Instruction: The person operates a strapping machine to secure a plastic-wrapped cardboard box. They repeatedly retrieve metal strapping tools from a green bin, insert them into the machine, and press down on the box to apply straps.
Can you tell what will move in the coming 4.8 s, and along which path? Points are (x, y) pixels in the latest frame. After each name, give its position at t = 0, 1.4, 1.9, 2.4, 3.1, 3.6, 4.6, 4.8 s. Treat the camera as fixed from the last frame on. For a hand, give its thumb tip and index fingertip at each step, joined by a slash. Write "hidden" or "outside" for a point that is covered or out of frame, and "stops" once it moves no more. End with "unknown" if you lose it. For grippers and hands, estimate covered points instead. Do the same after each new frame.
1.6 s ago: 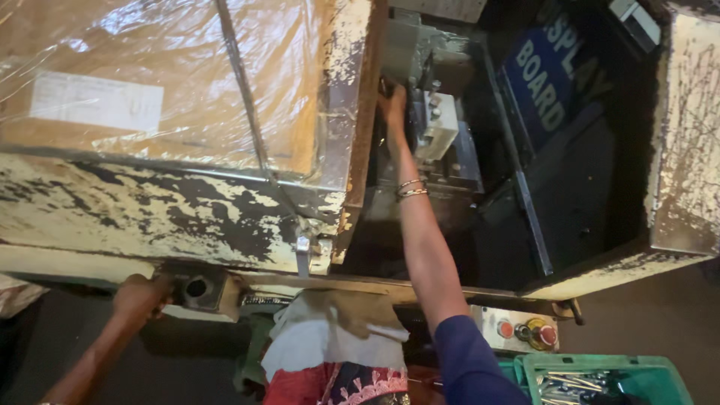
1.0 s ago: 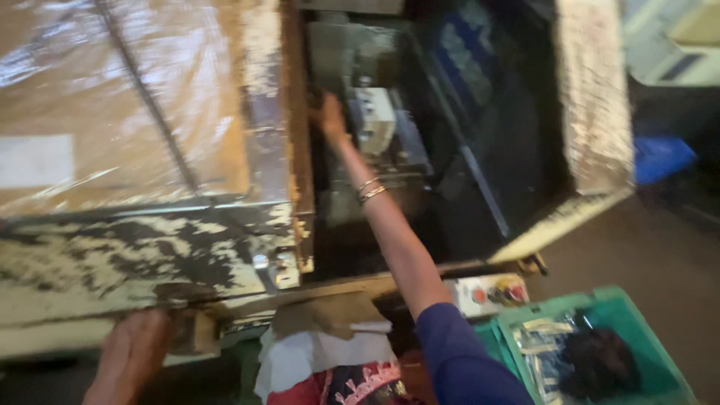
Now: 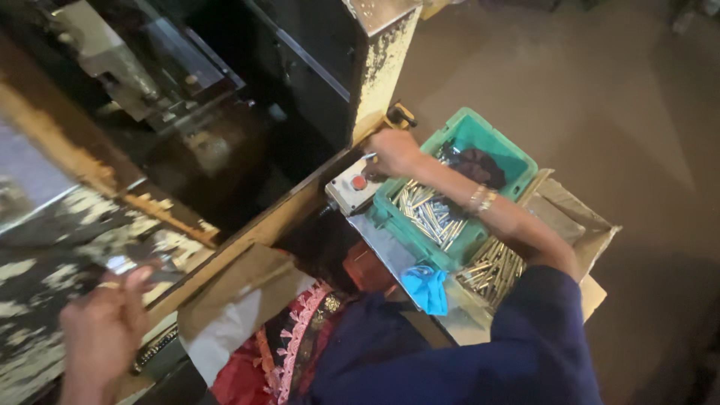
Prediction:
sliding machine door with plastic-wrapped cardboard cover: (62, 225) (209, 99) (146, 132) (90, 116) stops
metal pin: (369, 156) (553, 136) hidden hidden hidden hidden hidden hidden
left hand: (140, 271)/(145, 268) (325, 108)/(311, 128) (336, 156)/(326, 158) (47, 10)/outside (34, 18)/outside (34, 19)/outside stops
right hand: (368, 171)/(373, 158) (550, 152)/(550, 128) (469, 159)/(469, 144) unknown

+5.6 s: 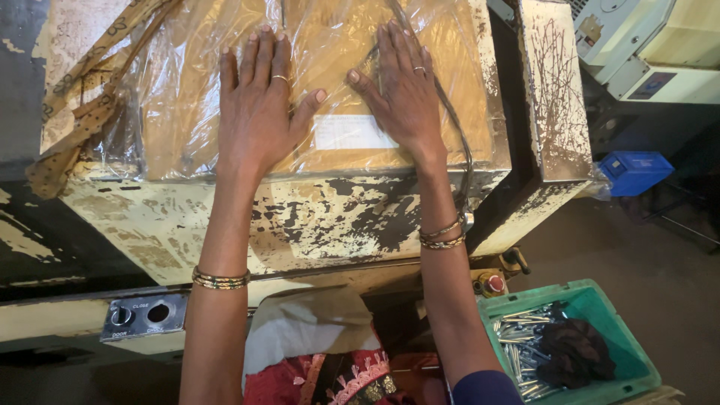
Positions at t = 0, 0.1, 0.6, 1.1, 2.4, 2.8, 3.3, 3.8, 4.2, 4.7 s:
sliding machine door with plastic-wrapped cardboard cover: (297, 147) (297, 147) (297, 147) (297, 147) (297, 147) (297, 147) (297, 147) (297, 147) (297, 147) (276, 180)
left hand: (320, 89)/(277, 40) (321, 89)/(276, 40) (321, 91)/(277, 41) (322, 90)/(278, 41) (322, 90)/(280, 41) (322, 90)/(279, 41) (322, 89)/(280, 42) (322, 91)/(285, 44) (405, 217)/(387, 181) (444, 237)/(435, 216)
right hand: (353, 77)/(385, 28) (352, 78)/(385, 29) (353, 78)/(386, 30) (354, 78)/(387, 30) (354, 80)/(387, 31) (354, 79)/(387, 30) (354, 78)/(389, 30) (352, 78)/(387, 31) (355, 75)/(385, 36) (464, 238)/(465, 202)

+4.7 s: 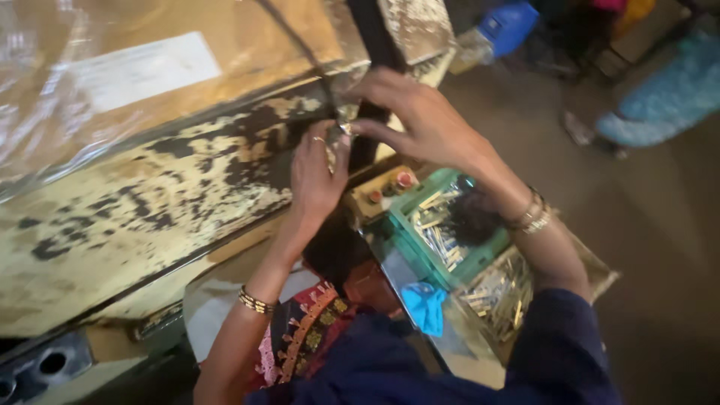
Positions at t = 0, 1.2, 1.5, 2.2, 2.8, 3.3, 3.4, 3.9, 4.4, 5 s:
sliding machine door with plastic-wrapped cardboard cover: (124, 129) (72, 120) outside outside outside outside outside stops
metal pin: hidden hidden hidden (29, 10) (29, 10) (29, 10) (29, 10) (66, 20) (77, 28) (90, 25)
metal pin: hidden hidden hidden (412, 229) (299, 228) (125, 89) (118, 58) (118, 39) (63, 20) (57, 14)
left hand: (343, 138)/(328, 120) (302, 140)/(317, 157) (175, 211)/(201, 235) outside outside outside outside outside outside outside
right hand: (358, 129)/(349, 92) (408, 231)/(403, 219) (398, 248)/(392, 241) (416, 229)/(410, 228) (303, 224)/(290, 225) (108, 87)/(101, 99) (96, 44)/(86, 48) (95, 14)/(89, 20) (99, 6)/(73, 18) (71, 2)/(76, 7)

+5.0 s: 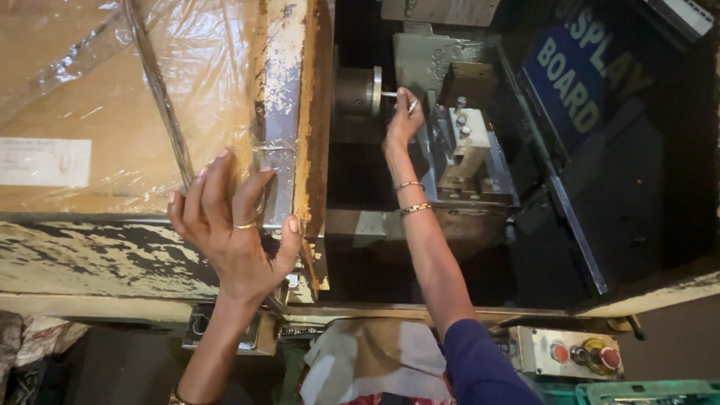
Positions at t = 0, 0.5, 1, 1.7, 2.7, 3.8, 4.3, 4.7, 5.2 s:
sliding machine door with plastic-wrapped cardboard cover: (129, 180) (129, 180) (129, 180) (129, 180) (129, 180) (352, 232) (464, 196) (452, 196) (457, 183)
metal pin: (412, 107) (393, 111) (393, 118) (390, 118) (393, 119) hidden hidden hidden (643, 324)
left hand: (292, 213)/(267, 175) (282, 216)/(255, 178) (214, 317)/(200, 315) (197, 330)/(192, 334) (204, 324)/(195, 324) (332, 279)/(325, 282) (515, 292)/(524, 289) (631, 278)/(604, 282) (545, 309)/(521, 292)
right hand: (403, 88)/(401, 90) (382, 97)/(386, 88) (381, 118)/(390, 94) (378, 120)/(388, 94) (379, 122)/(390, 94) (573, 342)/(593, 339) (576, 335)/(587, 327) (580, 332)/(592, 317) (620, 330)/(607, 301)

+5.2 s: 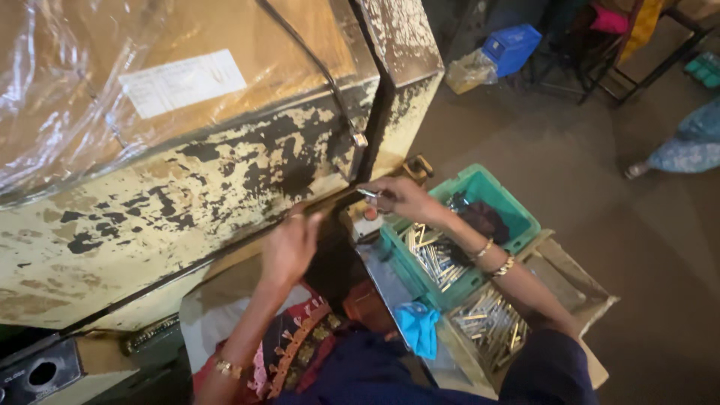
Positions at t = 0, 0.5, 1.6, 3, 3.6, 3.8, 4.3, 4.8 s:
metal pin: (368, 194) (419, 241) hidden hidden hidden hidden hidden hidden
left hand: (316, 216)/(301, 212) (275, 266)/(263, 274) (151, 62)/outside (136, 53)/outside stops
right hand: (371, 207)/(360, 190) (421, 239)/(406, 223) (192, 28)/outside (168, 20)/outside (167, 16)/outside stops

